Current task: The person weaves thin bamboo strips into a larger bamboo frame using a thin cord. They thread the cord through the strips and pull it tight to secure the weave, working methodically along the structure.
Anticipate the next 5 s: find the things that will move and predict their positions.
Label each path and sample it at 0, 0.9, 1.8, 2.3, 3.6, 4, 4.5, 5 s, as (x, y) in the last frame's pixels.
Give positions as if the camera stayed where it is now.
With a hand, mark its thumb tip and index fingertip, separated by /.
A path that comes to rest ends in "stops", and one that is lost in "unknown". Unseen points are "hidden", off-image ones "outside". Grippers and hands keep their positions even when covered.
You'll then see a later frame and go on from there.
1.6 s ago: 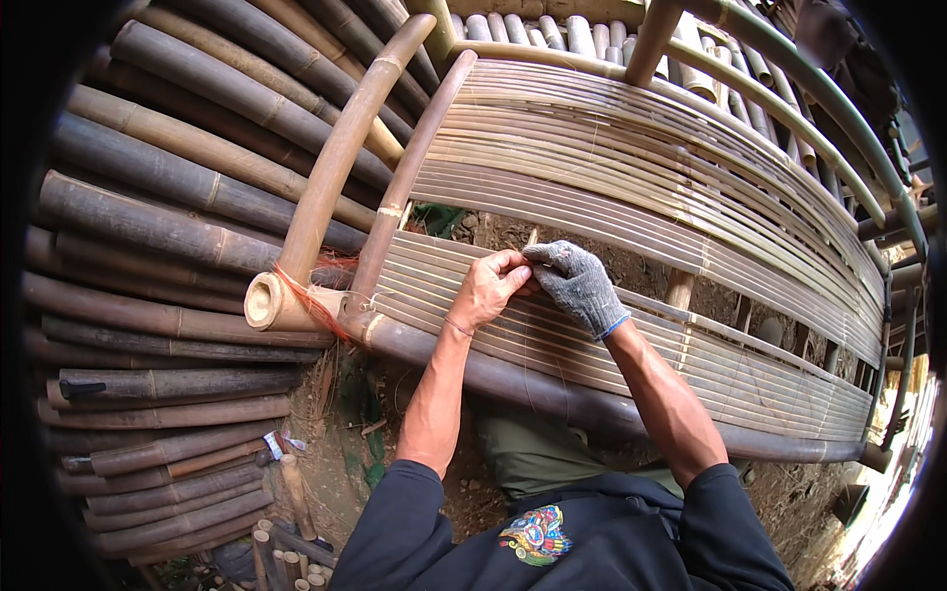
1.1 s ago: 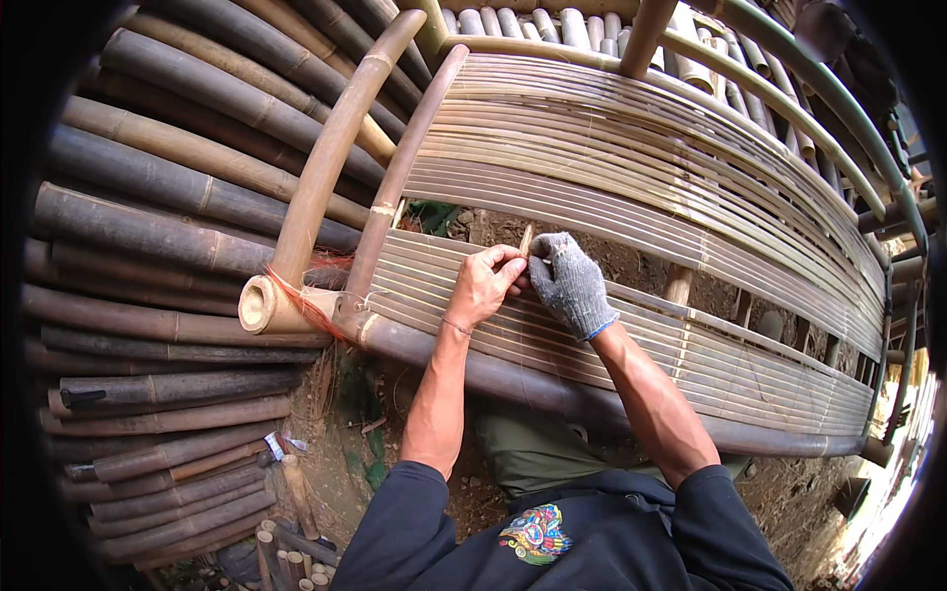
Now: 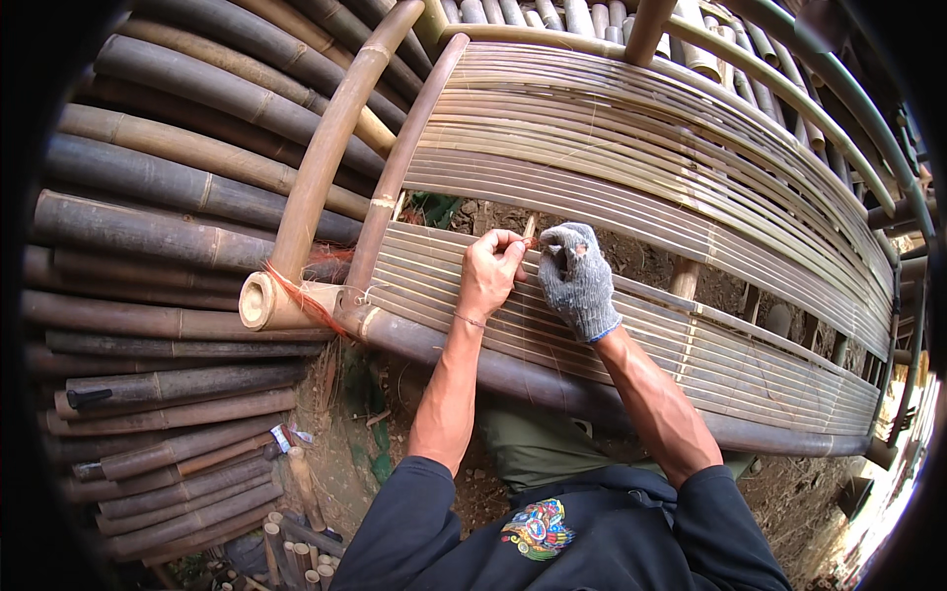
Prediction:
thin orange cord: (534, 247) (543, 244) (591, 376) (598, 277) hidden (578, 314) stops
thin orange cord: hidden hidden hidden hidden (695, 460) (724, 449) (764, 397) (765, 409)
long thin bamboo strip: (654, 294) (654, 294) (654, 294) (644, 282) (735, 321) stops
left hand: (522, 241)/(524, 242) (527, 244)/(529, 249) (624, 448)/(606, 443) (508, 236)/(502, 240) (616, 300)/(638, 288) (755, 386)/(760, 381) (784, 365)/(780, 348) (771, 263)/(768, 269)
right hand: (542, 249)/(547, 234) (565, 239)/(572, 237) (576, 296)/(559, 331) (647, 166)/(611, 216) (715, 506)/(711, 500) (758, 495)/(784, 484) (766, 418)/(774, 399) (767, 459)/(766, 451)

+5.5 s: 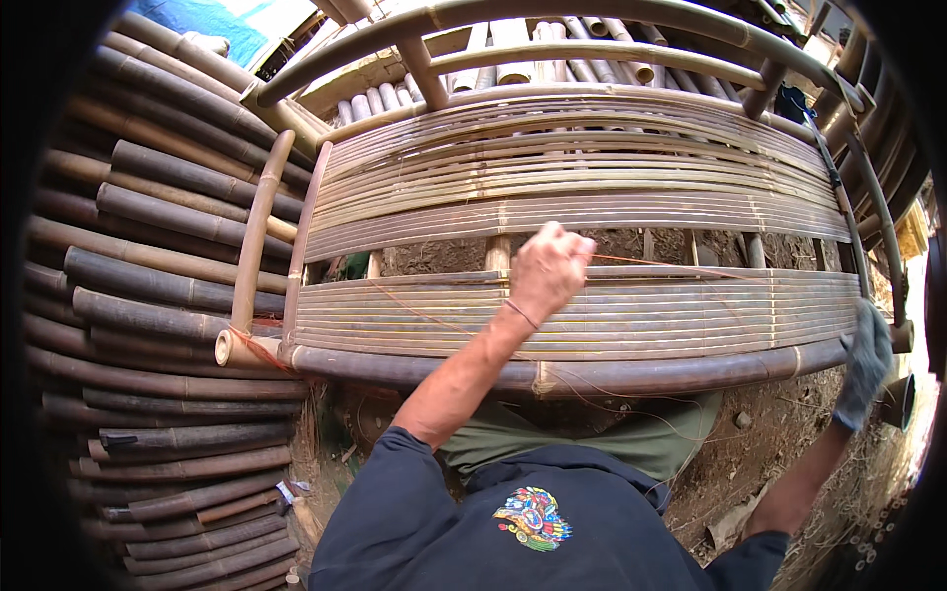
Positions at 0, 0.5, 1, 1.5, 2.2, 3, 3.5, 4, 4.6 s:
thin orange cord: (651, 263) (583, 267) (594, 262) (730, 376) (646, 326) (596, 245) (625, 265) (621, 279) (623, 276)
left hand: (590, 245)/(582, 251) (575, 269)/(568, 270) (589, 256)/(589, 257) (578, 243)/(566, 260) (577, 274)/(570, 275) (582, 250)/(583, 208) (616, 258)/(618, 261) (616, 260)/(621, 268) (609, 257)/(615, 265)
right hand: (859, 319)/(866, 293) (591, 271)/(592, 270) (594, 268)/(598, 260) (857, 525)/(843, 539) (722, 349)/(730, 332) (612, 246)/(606, 244) (643, 261)/(644, 247) (609, 294)/(619, 238) (635, 281)/(642, 269)

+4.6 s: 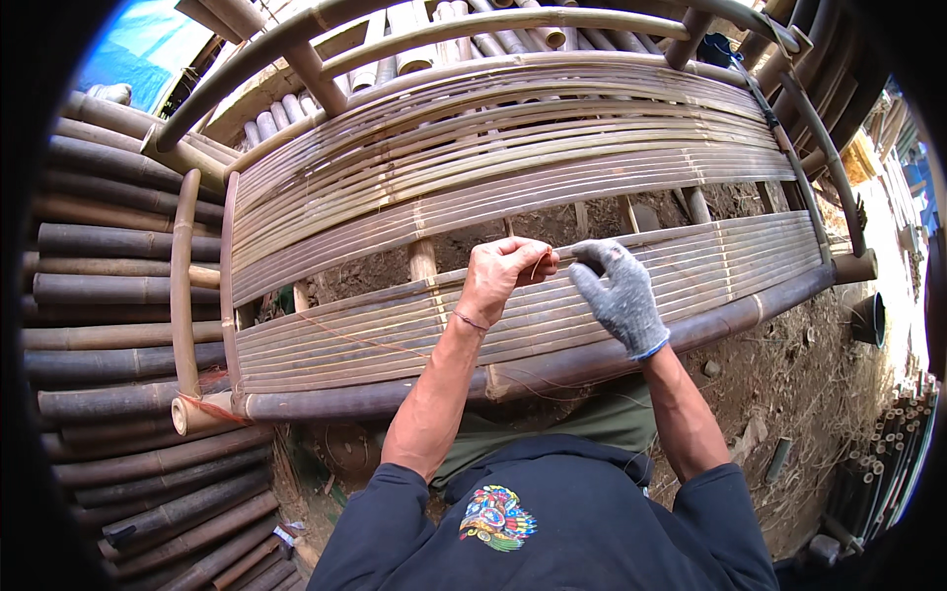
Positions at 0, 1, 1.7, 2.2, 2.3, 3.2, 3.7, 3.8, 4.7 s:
thin orange cord: (559, 260) (570, 248) (564, 249) (536, 261) (542, 259) (531, 250) (537, 254) (538, 253) (552, 257)
left hand: (540, 242)/(548, 250) (557, 253)/(555, 262) (561, 250)/(562, 244) (527, 252)/(532, 252) (541, 260)/(541, 262) (531, 258)/(529, 249) (527, 253)/(532, 256) (526, 251)/(530, 254) (543, 261)/(543, 265)
right hand: (573, 264)/(578, 249) (579, 283)/(588, 225) (572, 246)/(575, 239) (539, 282)/(546, 282) (541, 273)/(548, 274) (535, 261)/(542, 264) (549, 254)/(551, 244) (546, 261)/(547, 251) (571, 239)/(577, 242)

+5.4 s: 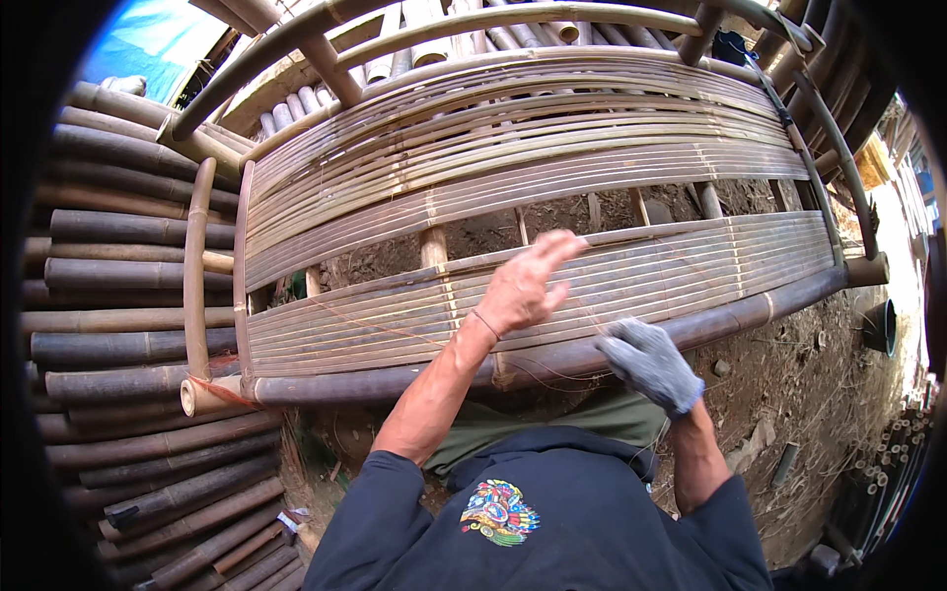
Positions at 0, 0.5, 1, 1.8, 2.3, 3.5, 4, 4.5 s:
thin orange cord: (595, 318) (615, 367) (580, 249) (566, 302) hidden hidden hidden hidden
thin orange cord: hidden hidden hidden hidden (637, 383) (625, 234) (710, 282) (713, 343)
left hand: (566, 281)/(579, 245) (635, 435)/(645, 424) (519, 254)/(513, 271) (518, 254)/(513, 262) (655, 262)/(673, 243) (620, 237)/(616, 237) (647, 211)/(643, 218) (630, 239)/(620, 246)
right hand: (613, 349)/(609, 355) (546, 272)/(557, 277) (595, 203)/(589, 221) (608, 367)/(597, 346) (693, 402)/(674, 403) (637, 235)/(634, 235) (791, 326)/(788, 319) (811, 422)/(826, 412)

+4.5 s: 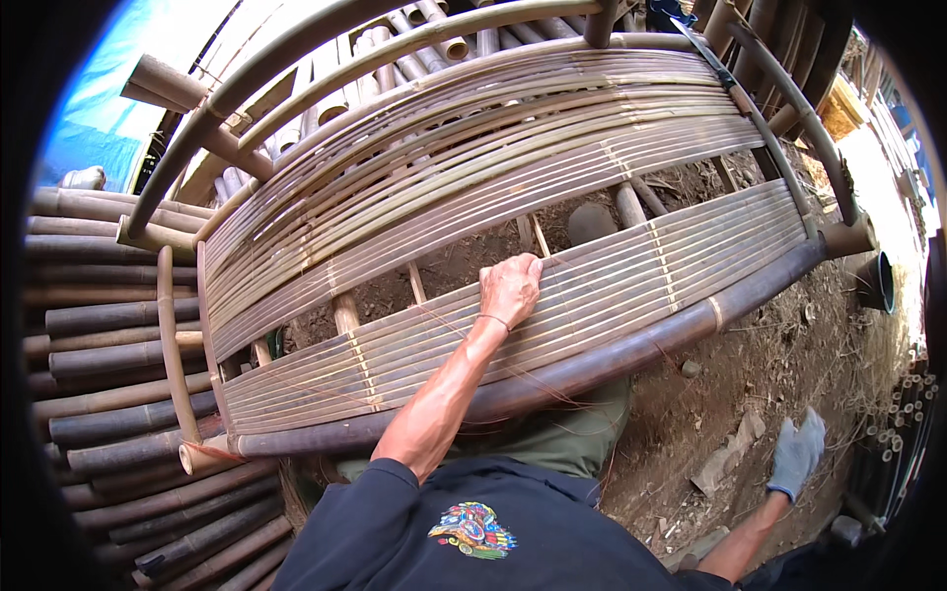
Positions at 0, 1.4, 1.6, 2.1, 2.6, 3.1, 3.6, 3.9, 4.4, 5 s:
thin orange cord: (666, 347) (559, 287) (588, 283) (690, 327) hidden hidden hidden hidden hidden hidden
thin orange cord: hidden hidden hidden hidden hidden hidden hidden hidden (820, 279) (741, 175)
long thin bamboo strip: (423, 304) (424, 299) (423, 299) (551, 251) stops
left hand: (539, 260)/(534, 267) (546, 255)/(545, 268) (544, 253)/(545, 265) (557, 243)/(538, 248) (634, 244)/(623, 218) (664, 212)/(658, 211) (607, 211)/(624, 186) (638, 220)/(638, 214) (793, 254)/(799, 236) (717, 174)/(706, 176)
right hand: (789, 424)/(808, 411) (580, 345)/(573, 331) (633, 333)/(621, 315) (735, 349)/(725, 362) (775, 264)/(800, 256) (761, 250)/(782, 238) (764, 248)/(769, 247) (768, 251)/(770, 250) (848, 304)/(842, 300) (780, 163)/(778, 172)

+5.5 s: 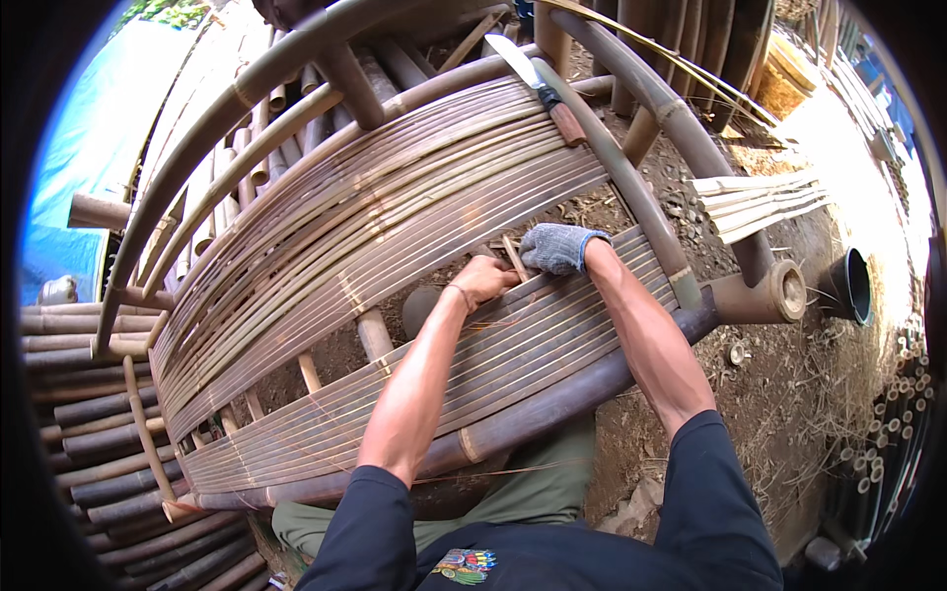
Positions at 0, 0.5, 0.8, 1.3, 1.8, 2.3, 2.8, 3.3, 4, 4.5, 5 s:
thin orange cord: (521, 273) (558, 274) (543, 301) (528, 293) (669, 329) (610, 315) (553, 301) (566, 314) (565, 357) (554, 330) hidden
left hand: (520, 275)/(518, 276) (502, 287)/(502, 291) (500, 287)/(500, 290) (520, 285)/(525, 286) (508, 267)/(502, 278) (516, 283)/(502, 306) (525, 290)/(513, 288) (525, 285)/(506, 308) (584, 277)/(580, 251) (500, 233)/(496, 235) (330, 337)/(325, 326)
right hand: (527, 259)/(530, 258) (623, 262)/(623, 251) (596, 317)/(599, 315) (534, 302)/(535, 284) (856, 463)/(854, 457) (670, 358)/(679, 331) (580, 315)/(590, 322) (599, 333)/(609, 334) (580, 388)/(581, 387) (588, 384)/(585, 376) (713, 386)/(736, 366)

